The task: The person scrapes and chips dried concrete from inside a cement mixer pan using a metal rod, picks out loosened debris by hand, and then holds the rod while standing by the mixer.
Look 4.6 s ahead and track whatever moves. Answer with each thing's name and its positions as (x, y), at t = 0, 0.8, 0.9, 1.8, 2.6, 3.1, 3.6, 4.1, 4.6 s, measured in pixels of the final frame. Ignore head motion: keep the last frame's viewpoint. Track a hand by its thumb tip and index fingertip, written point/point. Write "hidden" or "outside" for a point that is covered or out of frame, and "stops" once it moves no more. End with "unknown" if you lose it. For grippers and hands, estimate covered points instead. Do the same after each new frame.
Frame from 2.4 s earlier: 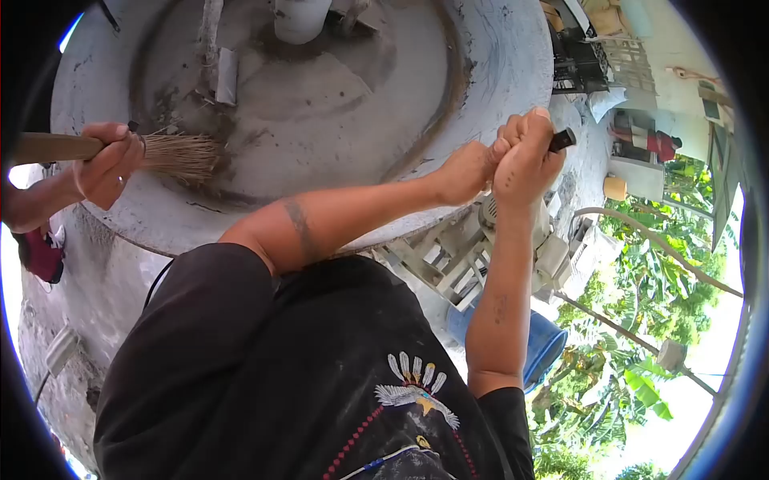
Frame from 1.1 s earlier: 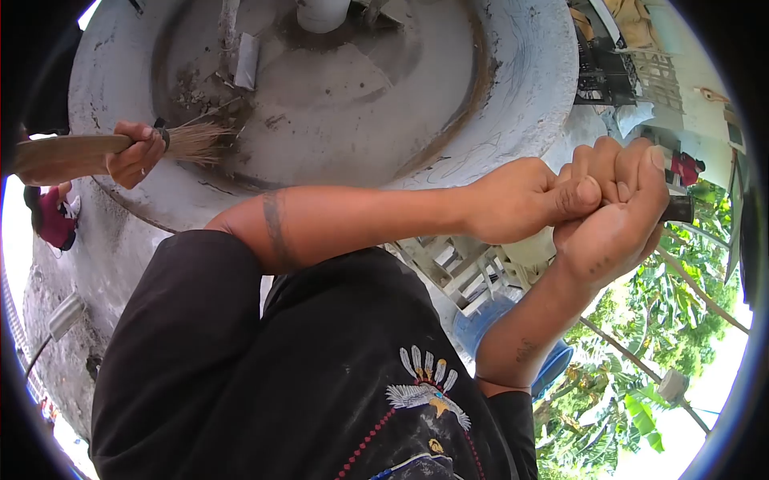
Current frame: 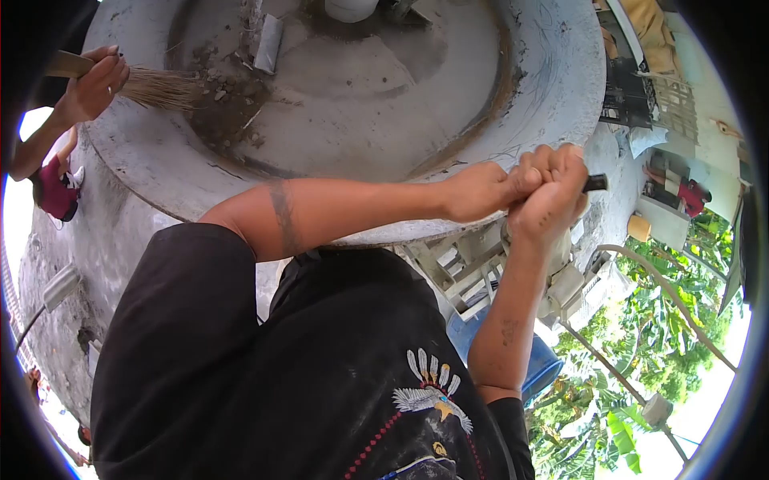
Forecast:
dark metal rod: (589, 184) (698, 185) (697, 185) (583, 310) (465, 276) (441, 269) (580, 255) (559, 315) (561, 230)
left hand: (531, 174)/(507, 211) (619, 158)/(584, 221) (635, 161)/(606, 199) (564, 283)/(570, 277) (472, 289)/(483, 275) (455, 280)/(459, 267) (473, 251)/(475, 249) (452, 283)/(453, 278) (475, 235)/(468, 244)
right hand: (580, 144)/(562, 177) (675, 123)/(658, 176) (677, 134)/(657, 169) (604, 300)/(579, 307) (559, 270)/(523, 298) (535, 297)/(494, 305) (575, 200)/(530, 248) (563, 268)/(512, 290) (574, 193)/(532, 221)

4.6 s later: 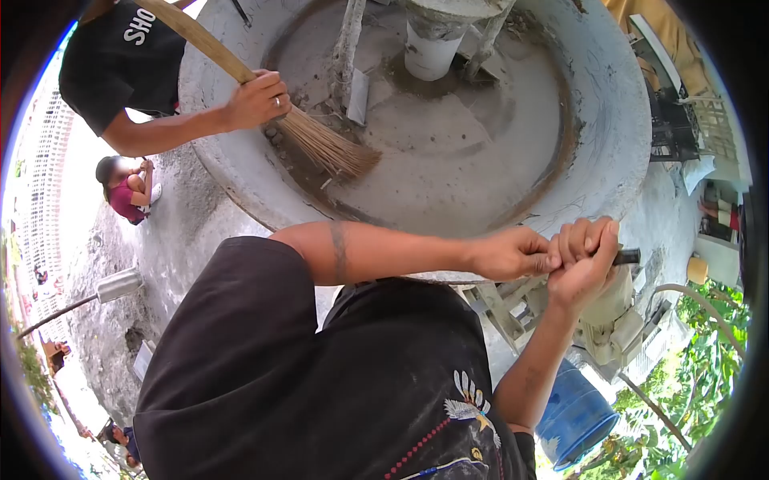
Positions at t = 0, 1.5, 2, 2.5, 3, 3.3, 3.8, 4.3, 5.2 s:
dark metal rod: (620, 257) (614, 253) (589, 331) (601, 267) (609, 313) (594, 329) (555, 373) outside (584, 469)
left hand: (557, 267)/(550, 277) (556, 262)/(539, 276) (536, 306)/(516, 304) (545, 273)/(535, 282) (557, 298)/(552, 306) (543, 306)/(535, 313) (536, 357)/(530, 352) outside (579, 468)/(580, 466)
right hand: (626, 225)/(599, 249) (610, 211)/(590, 243) (609, 292)/(572, 316) (604, 229)/(581, 260) (618, 267)/(592, 303) (616, 291)/(588, 318) (589, 370)/(557, 382) outside (590, 479)/(585, 477)

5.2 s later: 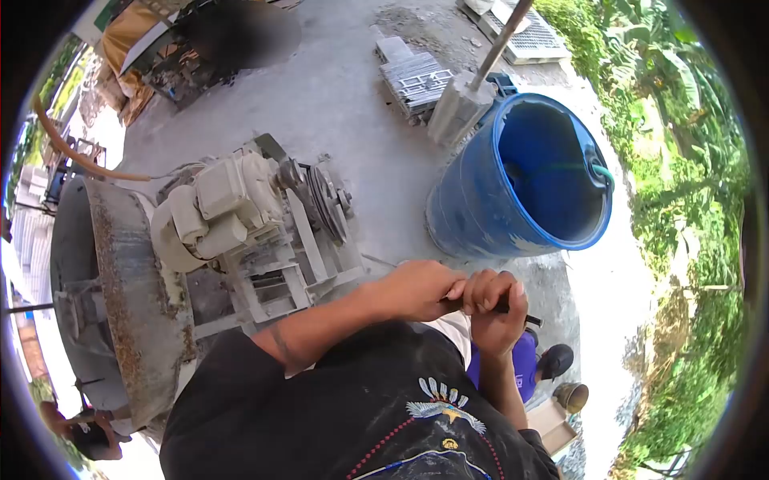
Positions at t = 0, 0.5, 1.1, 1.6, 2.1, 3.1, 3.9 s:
dark metal rod: (463, 300) (363, 26) outside (147, 64) (101, 117) (52, 217) (52, 212)
left hand: (462, 306)/(464, 296) (365, 37)/(362, 48) outside/(236, 6) (160, 43)/(160, 48) (66, 119)/(64, 120) (70, 171)/(78, 185) (54, 209)/(51, 220)
right hand: (523, 282)/(491, 306) outside outside (164, 35)/(167, 35) unknown

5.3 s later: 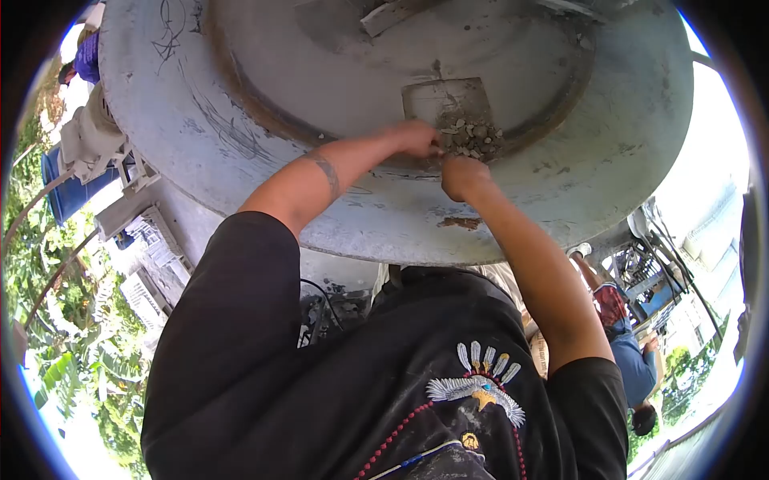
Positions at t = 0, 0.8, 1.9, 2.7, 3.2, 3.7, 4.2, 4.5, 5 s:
dark metal rod: (442, 152) (430, 146) (450, 142) (461, 170) (452, 166) (457, 159) (445, 124) (451, 122) (465, 118)
left hand: (440, 152)/(440, 147) (408, 131)/(427, 122) (441, 137)/(437, 129) (447, 161)/(453, 151) (424, 144)/(422, 141) (430, 134)/(424, 120) (428, 121)/(411, 112) (424, 117)/(410, 103) (425, 117)/(411, 102)
right hand: (456, 181)/(454, 176) (458, 172)/(455, 165) (478, 172)/(474, 167) (484, 183)/(476, 177) (476, 174)/(473, 172) (478, 172)/(471, 169) (466, 135)/(450, 121) (476, 145)/(460, 127) (492, 129)/(476, 116)

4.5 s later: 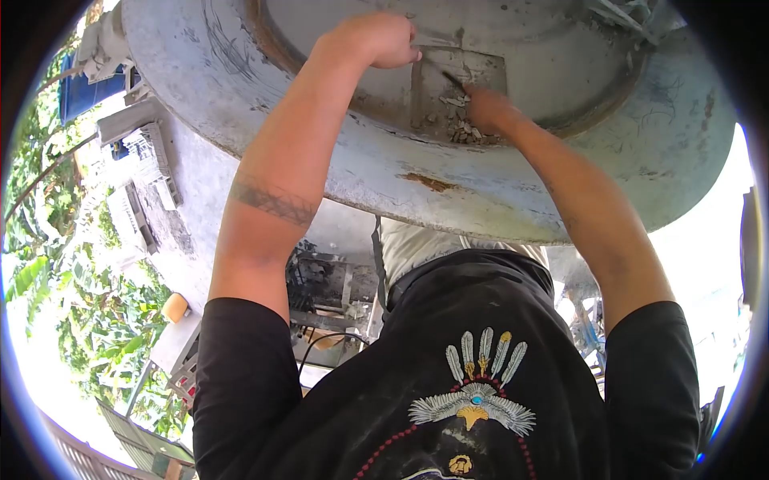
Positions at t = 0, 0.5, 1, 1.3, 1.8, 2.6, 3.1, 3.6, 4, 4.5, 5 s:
dark metal rod: (455, 82) (473, 83) (469, 80) (472, 79) (475, 94) (517, 81) (499, 97) (509, 105) (508, 106) (503, 110) (478, 73)
left hand: (414, 52)/(406, 38) (414, 50)/(406, 37) (427, 45)/(416, 34) (432, 59)/(425, 46) (499, 92)/(498, 102) (498, 87)/(513, 85) (464, 81)/(478, 89) (469, 84)/(479, 90) (473, 89)/(480, 91) (485, 110)/(472, 111) (462, 31)/(457, 41)
right hand: (477, 111)/(464, 90) (500, 101)/(486, 85) (509, 95)/(496, 84) (505, 95)/(493, 87) (509, 125)/(504, 114) (542, 94)/(542, 97) (519, 102)/(528, 118) (520, 104)/(530, 120) (519, 105)/(530, 118) (511, 112)/(518, 121) (508, 99)/(496, 91)

